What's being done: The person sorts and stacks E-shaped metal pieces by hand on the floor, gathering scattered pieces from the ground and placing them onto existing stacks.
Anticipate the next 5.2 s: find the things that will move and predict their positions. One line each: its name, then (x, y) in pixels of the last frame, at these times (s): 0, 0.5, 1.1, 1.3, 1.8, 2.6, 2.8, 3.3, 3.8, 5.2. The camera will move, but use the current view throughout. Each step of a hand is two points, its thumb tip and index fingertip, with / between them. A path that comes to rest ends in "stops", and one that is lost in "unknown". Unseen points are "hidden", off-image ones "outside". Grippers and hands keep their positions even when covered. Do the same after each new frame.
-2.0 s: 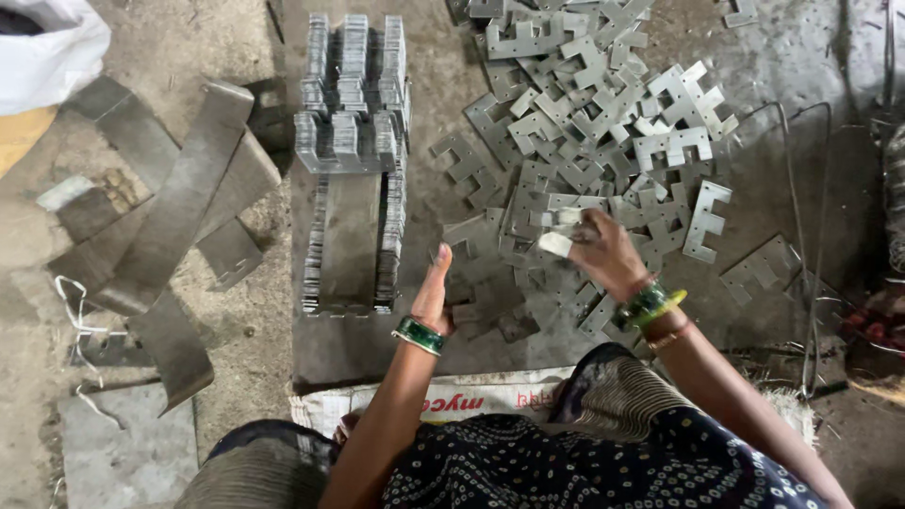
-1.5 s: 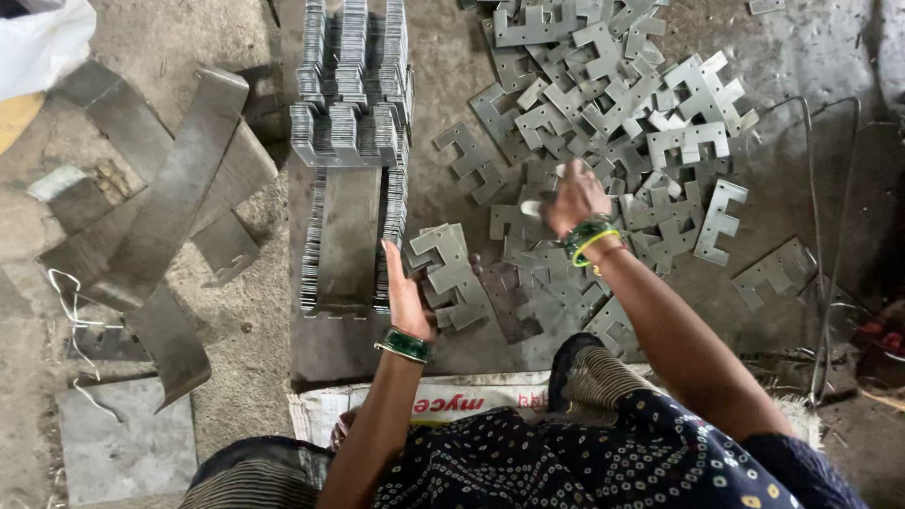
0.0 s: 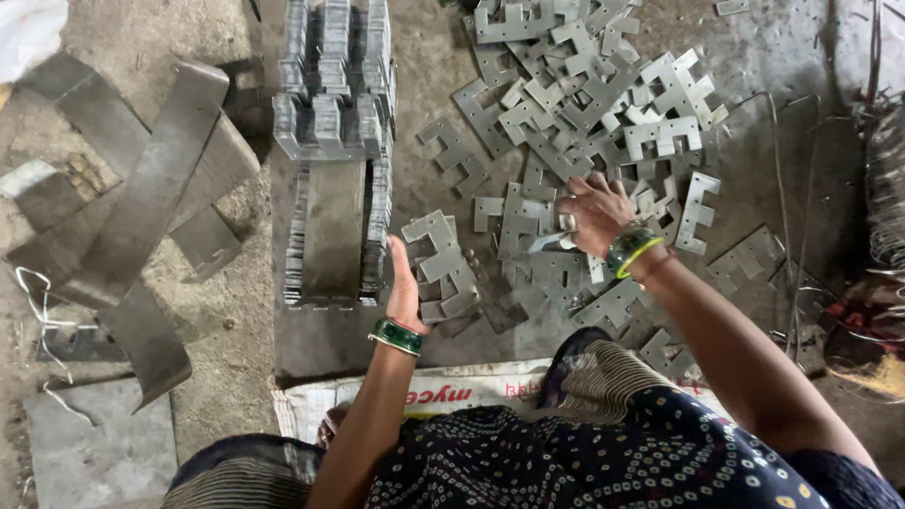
bunch of E-shaped metal plates: (441, 266) (470, 277) (472, 281) (477, 280) (484, 286) (495, 284) (496, 292) (499, 282) (496, 282) (488, 279)
E-shaped metal plate: (611, 304) (611, 304) (611, 304) (611, 304) (611, 304) (611, 304) (611, 304) (611, 304) (603, 320) hidden
left hand: (385, 242)/(433, 238) (436, 246)/(452, 247) (464, 258)/(478, 263) (467, 258)/(488, 264) (475, 268)/(492, 270) (452, 245)/(491, 252) (461, 244)/(499, 249) (453, 246)/(471, 241) (444, 245)/(451, 235) (469, 263)/(482, 265)
right hand: (578, 232)/(555, 208) (602, 238)/(591, 220) (642, 260)/(627, 224) (634, 243)/(634, 204) (657, 200)/(662, 184) (636, 212)/(624, 178) (633, 242)/(611, 218) (663, 251)/(657, 239) (609, 313)/(604, 278) (630, 235)/(654, 221)

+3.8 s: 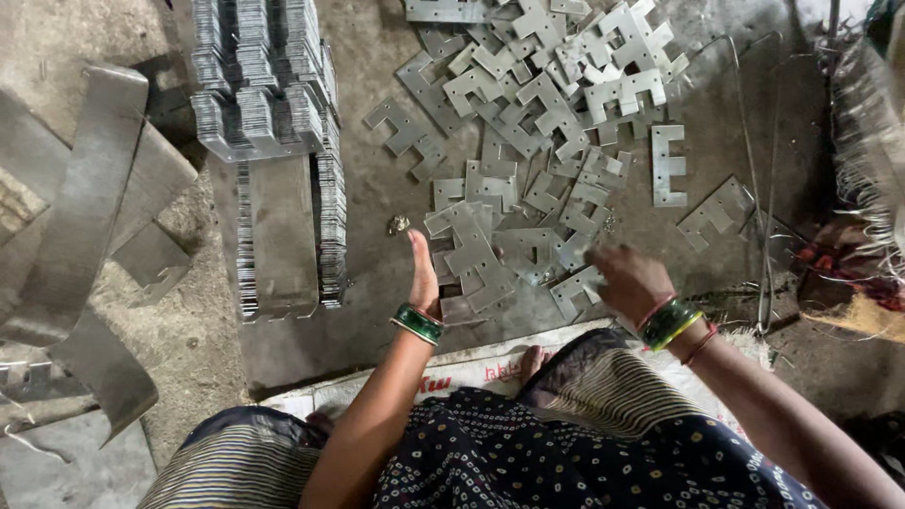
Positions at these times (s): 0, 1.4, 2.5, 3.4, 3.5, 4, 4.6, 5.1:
bunch of E-shaped metal plates: (472, 262) (462, 260) (464, 266) (435, 263) (432, 264) (438, 260) (423, 272) (447, 266)
left hand: (414, 231)/(421, 218) (440, 246)/(455, 246) (435, 227)/(465, 223) (383, 235)/(416, 223) (381, 238)/(417, 226) (411, 246)/(438, 241) (371, 255)/(408, 243) (449, 273)/(458, 263)
right hand: (586, 281)/(578, 246) (601, 199)/(624, 182) (575, 257)/(573, 238) (513, 274)/(534, 236) (526, 266)/(548, 227) (544, 218)/(542, 194) (514, 204)/(508, 177) (503, 269)/(486, 233)

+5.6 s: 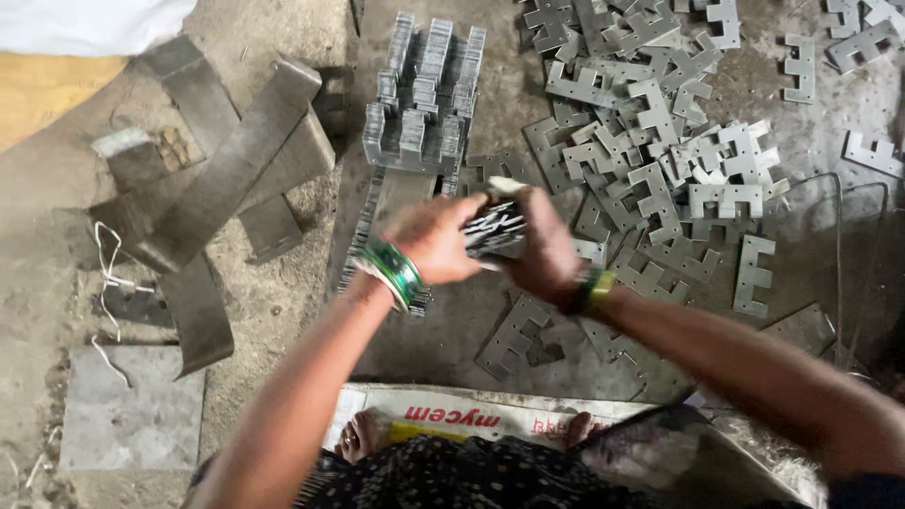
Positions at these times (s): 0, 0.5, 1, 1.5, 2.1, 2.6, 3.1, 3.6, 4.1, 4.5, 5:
bunch of E-shaped metal plates: (493, 226) (424, 230) (404, 178) (401, 169) (404, 158) (416, 159) (412, 164) (404, 161) (404, 161) (401, 145) (406, 151)
E-shaped metal plate: hidden hidden hidden hidden hidden hidden (409, 136) (422, 152) hidden hidden hidden
left hand: (484, 263)/(484, 213) (401, 261)/(411, 204) (395, 218)/(336, 128) (397, 197)/(339, 120) (407, 197)/(368, 123) (380, 162)/(376, 148) (369, 114)/(359, 105) (378, 126)/(376, 127) (339, 82)/(359, 84) (352, 68)/(389, 87) (357, 71)/(394, 77)
right hand: (490, 262)/(509, 192) (420, 260)/(438, 221) (420, 209)/(473, 167) (414, 211)/(480, 156) (408, 202)/(468, 155) (414, 208)/(475, 161) (413, 207)/(477, 168) (461, 194)/(485, 156) (550, 174)/(559, 148) (449, 135)/(493, 106) (456, 126)/(482, 101)

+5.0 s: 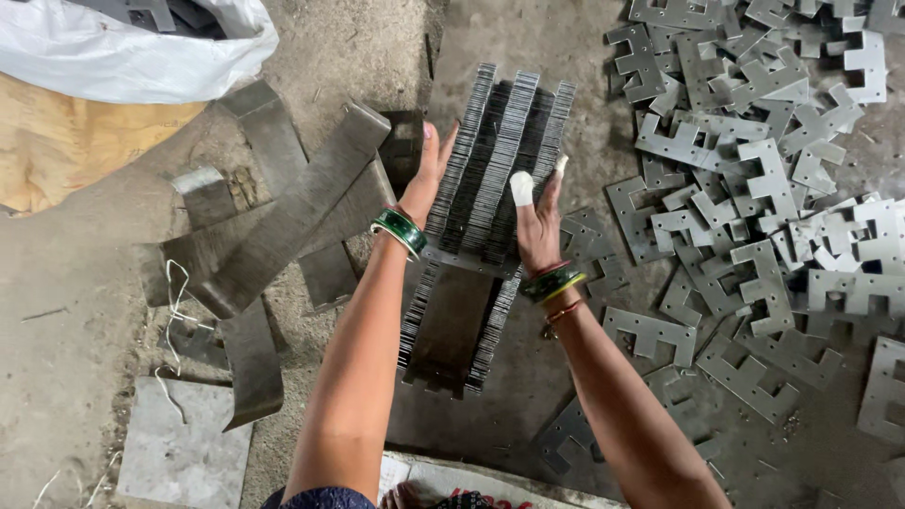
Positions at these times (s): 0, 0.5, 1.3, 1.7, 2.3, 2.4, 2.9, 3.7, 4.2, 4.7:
bunch of E-shaped metal plates: hidden hidden hidden hidden hidden hidden hidden (682, 373) (630, 351) (616, 337)
E-shaped metal plate: hidden hidden hidden hidden hidden hidden hidden (717, 363) (783, 386) (785, 403)
left hand: (430, 119)/(465, 118) (397, 177)/(430, 161) (409, 182)/(420, 171) (589, 309)/(579, 297) (654, 238)/(650, 216) (656, 221)/(654, 194) (627, 153)/(657, 132) (675, 374)/(674, 349) (596, 310)/(637, 330) (560, 278)/(620, 309)
right hand: (527, 175)/(558, 146) (486, 267)/(543, 205) (817, 398)/(811, 353) (778, 355)/(791, 324) (740, 273)/(754, 263) (825, 250)/(830, 246) (870, 252)/(875, 228) (723, 400)/(726, 369) (796, 409)/(805, 386) (799, 430)/(807, 406)

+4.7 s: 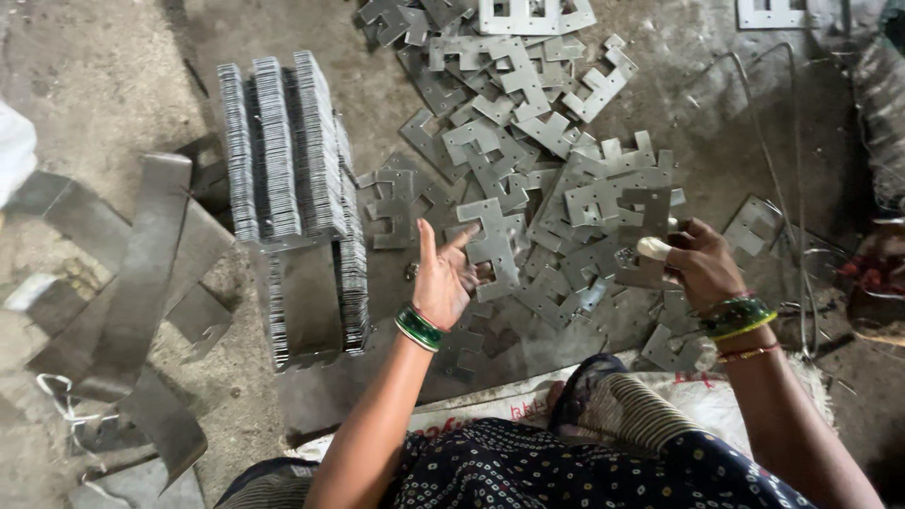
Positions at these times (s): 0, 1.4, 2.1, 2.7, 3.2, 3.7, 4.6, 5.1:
bunch of E-shaped metal plates: (489, 250) (497, 256) (503, 244) (525, 247) (493, 279) (490, 270) (492, 282) (499, 273)
E-shaped metal plate: hidden hidden (614, 158) (614, 158) (614, 158) (604, 157) (541, 226) hidden
left hand: (417, 224)/(485, 225) (463, 227)/(484, 234) (493, 233)/(495, 227) (529, 251)/(523, 229) (458, 243)/(504, 264) (453, 247)/(485, 250) (452, 236)/(485, 243) (454, 238)/(511, 246)
right hand: (664, 254)/(663, 232) (570, 201)/(545, 191) (605, 239)/(601, 222) (605, 247)/(593, 228) (558, 283)/(546, 277) (616, 174)/(598, 138) (584, 236)/(585, 202) (620, 255)/(606, 248)

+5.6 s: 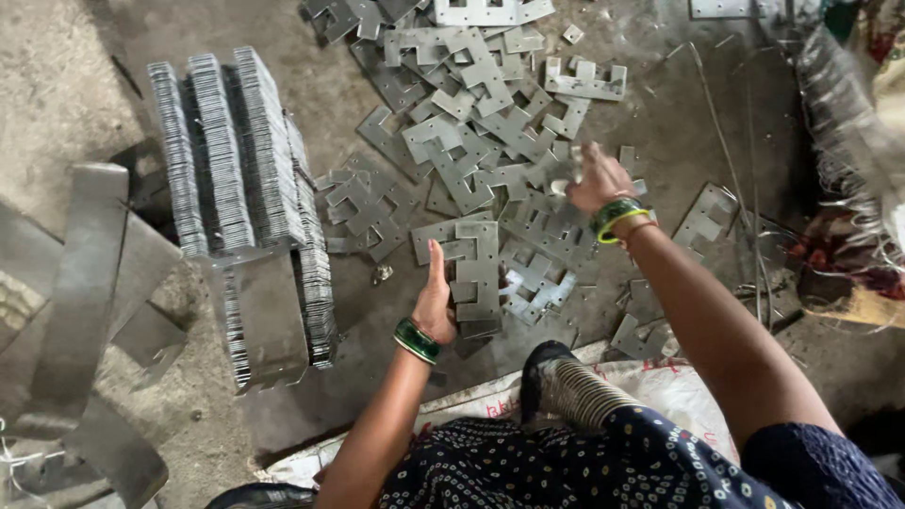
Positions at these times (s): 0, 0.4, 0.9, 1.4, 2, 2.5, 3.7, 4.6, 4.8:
bunch of E-shaped metal plates: (475, 276) (478, 274) (471, 289) (474, 291) (467, 301) (463, 287) (446, 287) (459, 293) (459, 291)
left hand: (426, 241)/(491, 251) (430, 240)/(488, 244) (413, 241)/(481, 246) (403, 247)/(462, 241) (405, 245)/(463, 240) (395, 252)/(440, 241) (383, 239)/(394, 232) (405, 255)/(410, 243) (394, 244)/(448, 240)
right hand: (566, 186)/(582, 150) (608, 226)/(600, 203) (539, 199)/(532, 163) (559, 218)/(565, 186) (563, 237)/(555, 215) (565, 223)/(563, 196) (527, 280)/(521, 248) (547, 281)/(540, 250) (560, 263)/(556, 246)

